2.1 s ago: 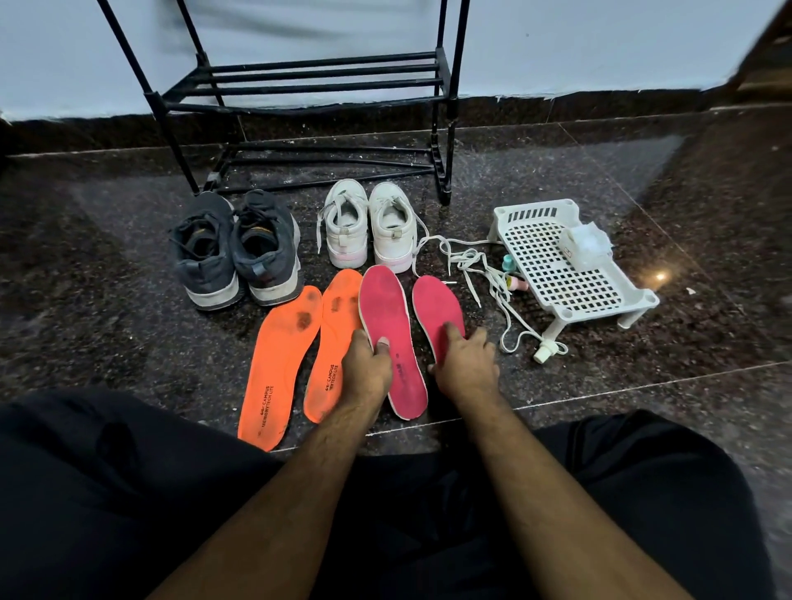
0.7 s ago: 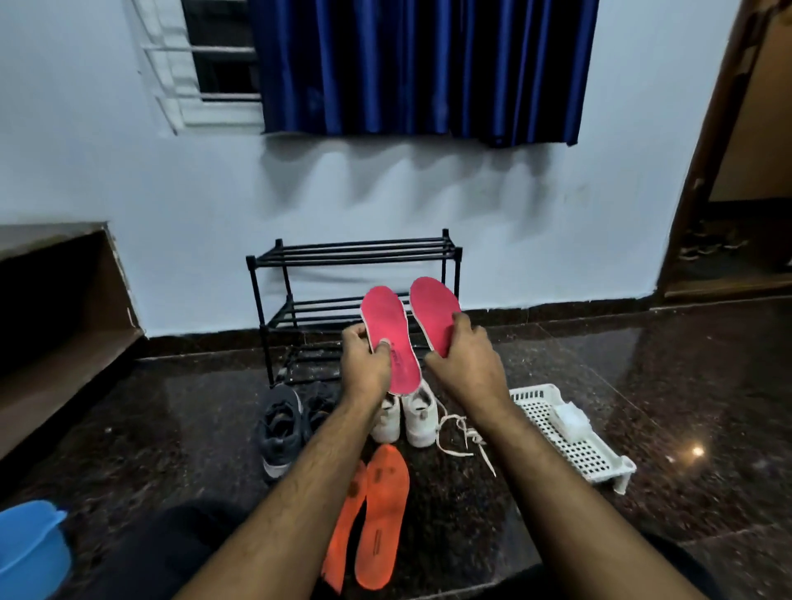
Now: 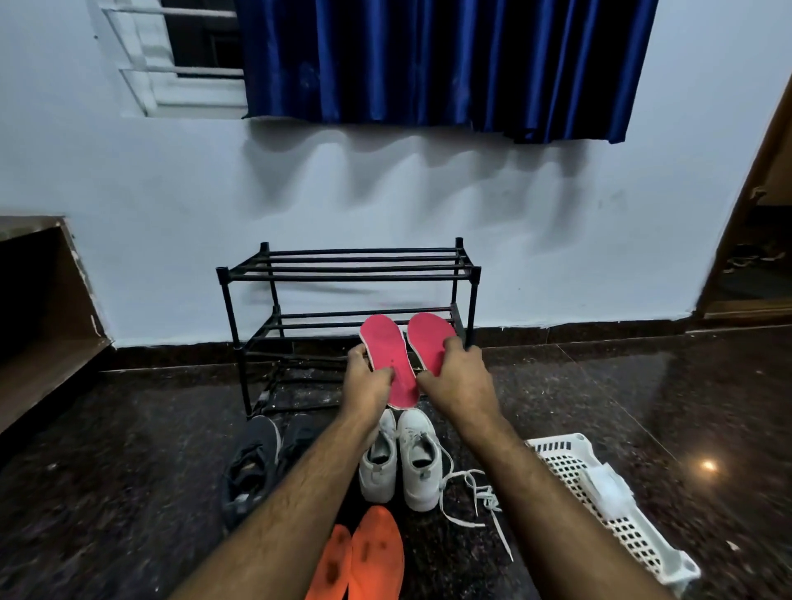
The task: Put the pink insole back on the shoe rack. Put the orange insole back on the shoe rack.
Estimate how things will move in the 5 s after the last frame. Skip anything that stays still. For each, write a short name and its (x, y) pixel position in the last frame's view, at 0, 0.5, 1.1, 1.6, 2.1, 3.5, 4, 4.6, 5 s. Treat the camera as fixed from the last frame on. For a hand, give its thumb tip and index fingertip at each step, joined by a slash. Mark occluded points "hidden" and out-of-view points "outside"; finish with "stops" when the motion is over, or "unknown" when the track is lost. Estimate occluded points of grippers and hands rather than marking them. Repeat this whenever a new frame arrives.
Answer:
pink insole: (390, 359) (395, 325) (388, 335) stops
pink insole: (432, 346) (426, 313) (421, 323) (424, 331) stops
orange insole: (330, 568) (330, 568) (330, 568) (330, 568) (330, 568) (325, 598) outside outside outside
orange insole: (377, 557) (377, 557) (377, 557) (377, 557) (377, 557) (394, 565) (405, 565) (421, 598) outside
left hand: (389, 375)/(376, 349) (393, 332)/(388, 320) (395, 349)/(383, 335) (397, 361)/(398, 349) (391, 383)/(387, 366) outside outside outside outside
right hand: (421, 372)/(447, 343) (421, 333)/(436, 318) (414, 339)/(424, 323) (432, 360)/(420, 350) (415, 390)/(413, 372) outside outside outside/(436, 589) outside

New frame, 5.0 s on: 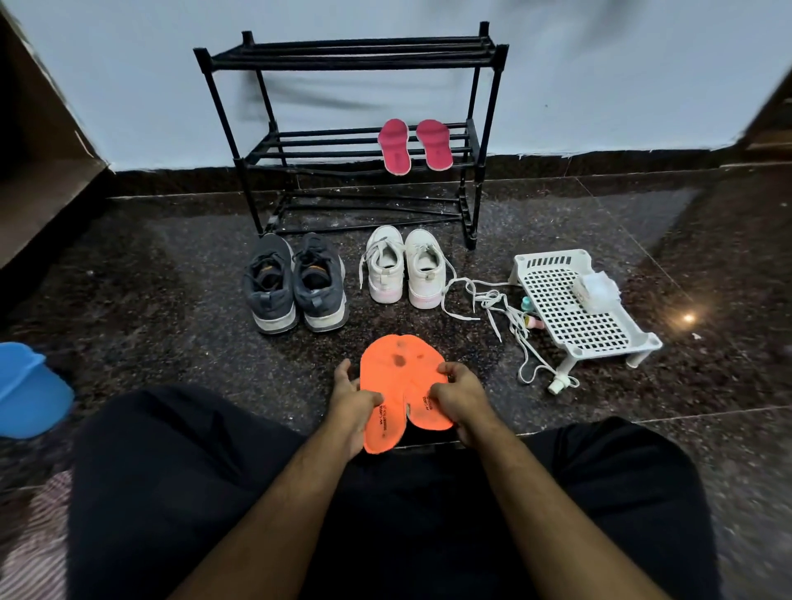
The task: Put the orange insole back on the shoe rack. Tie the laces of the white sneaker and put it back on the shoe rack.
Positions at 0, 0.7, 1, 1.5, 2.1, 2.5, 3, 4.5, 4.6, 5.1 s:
orange insole: (382, 393) (344, 308) (322, 262) (316, 177) (314, 160) (307, 153) stops
orange insole: (423, 382) (400, 307) (377, 254) (353, 175) (351, 158) (350, 146) stops
white sneaker: (385, 264) (385, 264) (385, 264) (385, 264) (385, 264) (385, 264) (385, 264) (375, 294) stops
white sneaker: (424, 268) (424, 268) (424, 268) (424, 268) (424, 268) (424, 268) (424, 268) (412, 274) (413, 285) (423, 299)
left hand: (381, 401)/(348, 360) (336, 325)/(326, 290) (311, 272)/(298, 240) (302, 166)/(292, 139) (305, 135)/(294, 129) (313, 182)/(313, 160) (348, 185)/(335, 164) (393, 334)/(388, 327) (391, 340)/(384, 331) (394, 338)/(385, 322)
right hand: (432, 394)/(433, 371) (414, 327)/(411, 281) (394, 265)/(390, 227) (355, 164)/(356, 142) (349, 149)/(364, 135) (341, 184)/(336, 166) (355, 188)/(358, 171) (426, 312)/(420, 315) (424, 325)/(421, 329) (426, 327)/(427, 325)

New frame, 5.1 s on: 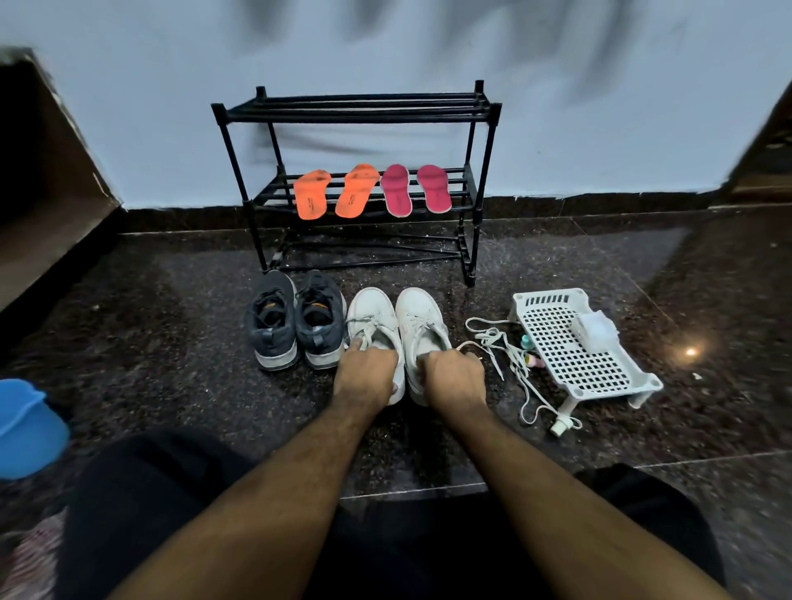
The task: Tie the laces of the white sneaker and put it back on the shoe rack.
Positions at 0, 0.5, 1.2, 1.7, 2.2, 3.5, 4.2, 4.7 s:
white sneaker: (374, 339) (367, 371) (381, 358) stops
white sneaker: (423, 339) (417, 372) (421, 372) (421, 368) (420, 376) (419, 372) (419, 371) (427, 375)
left hand: (394, 378)/(385, 362) (376, 408)/(374, 396) (412, 350)/(404, 351) (426, 345)/(416, 332) (424, 345)/(421, 354) (382, 320)/(390, 329) (418, 332)/(396, 361) (417, 351)/(407, 335)
right hand: (425, 368)/(427, 365) (426, 398)/(423, 392) (431, 354)/(434, 352) (433, 350)/(426, 335) (434, 352)/(434, 354) (444, 353)/(445, 365) (439, 338)/(444, 350) (450, 351)/(449, 352)

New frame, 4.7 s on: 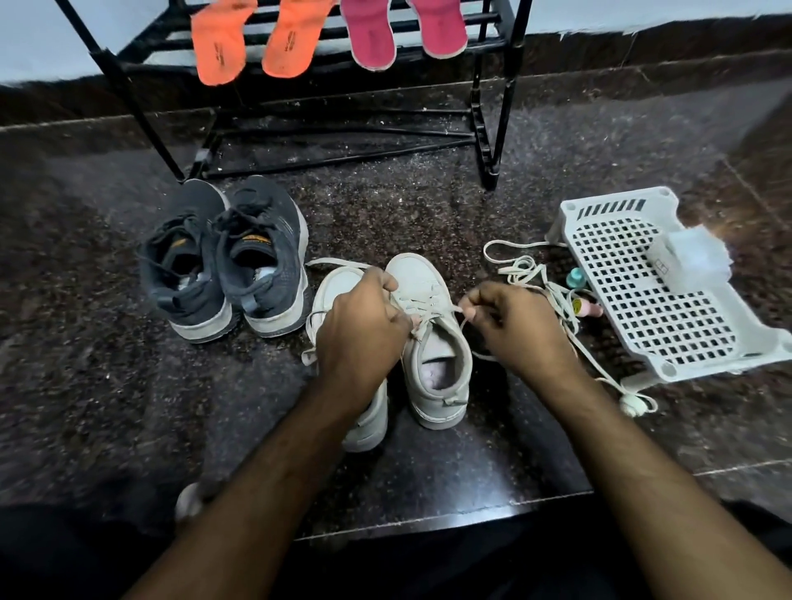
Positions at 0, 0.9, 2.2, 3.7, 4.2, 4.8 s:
white sneaker: (429, 340) (425, 337) (431, 362) (427, 352) stops
left hand: (412, 315)/(396, 290) (419, 302)/(416, 304) (416, 291)/(438, 314) (407, 290)/(387, 314) (443, 321)/(419, 340) (429, 309)/(444, 275)
right hand: (465, 311)/(464, 313) (453, 276)/(441, 273) (427, 305)/(423, 286) (490, 263)/(490, 301) (499, 259)/(490, 269) (447, 291)/(439, 290)

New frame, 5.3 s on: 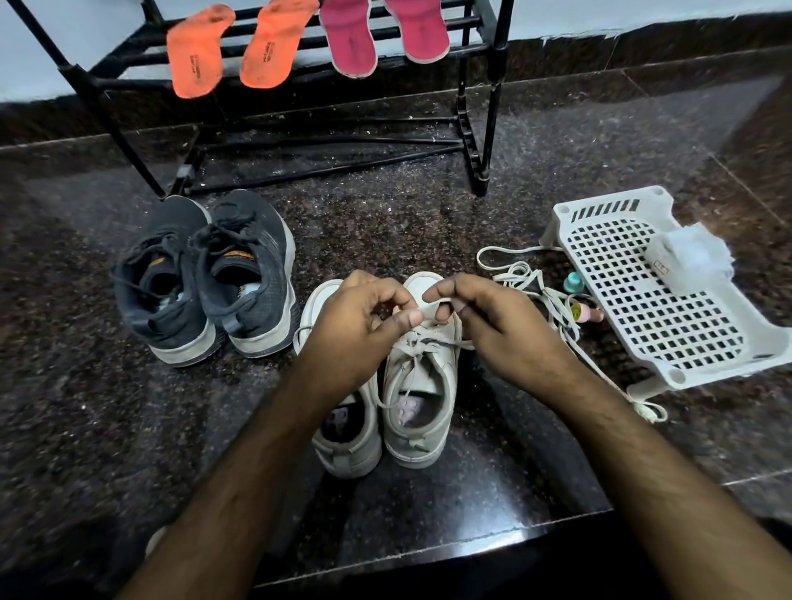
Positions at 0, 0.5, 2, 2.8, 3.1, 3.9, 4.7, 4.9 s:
white sneaker: (420, 371) (422, 370) (420, 371) (419, 370) (418, 371) (419, 371) (420, 381) (421, 389)
left hand: (422, 313)/(417, 318) (424, 337)/(416, 335) (417, 349)/(406, 354) (375, 291)/(380, 307) (368, 291)/(377, 312) (386, 311)/(390, 317) (396, 368)/(387, 372) (392, 369)/(386, 367)
right hand: (452, 304)/(427, 296) (428, 324)/(443, 316) (419, 357)/(414, 342) (436, 347)/(450, 341) (439, 353)/(445, 348) (451, 318)/(458, 333) (461, 351)/(485, 351) (459, 360)/(483, 360)

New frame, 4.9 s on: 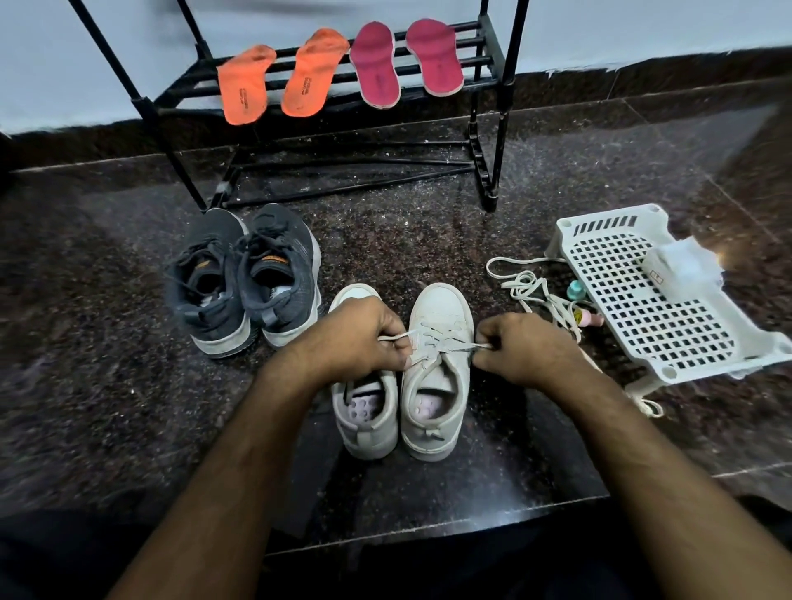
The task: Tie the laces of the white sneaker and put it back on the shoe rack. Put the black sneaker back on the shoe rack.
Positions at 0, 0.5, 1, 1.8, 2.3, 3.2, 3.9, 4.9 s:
white sneaker: (363, 376) (363, 376) (357, 366) (333, 68) outside outside outside outside
white sneaker: (437, 371) (439, 386) (438, 379) (481, 56) outside outside stops
black sneaker: (208, 285) (208, 285) (208, 285) (208, 285) (208, 285) (208, 285) (208, 285) (184, 271)
left hand: (411, 358)/(405, 357) (394, 378)/(381, 350) (372, 450)/(375, 406) (361, 211)/(373, 143) outside outside (177, 166)/(162, 134) (205, 319)/(218, 307)
right hand: (470, 355)/(492, 354) (469, 392)/(464, 369) (412, 451)/(425, 423) (501, 187)/(465, 163) outside outside (200, 112)/(184, 45) (275, 326)/(280, 319)

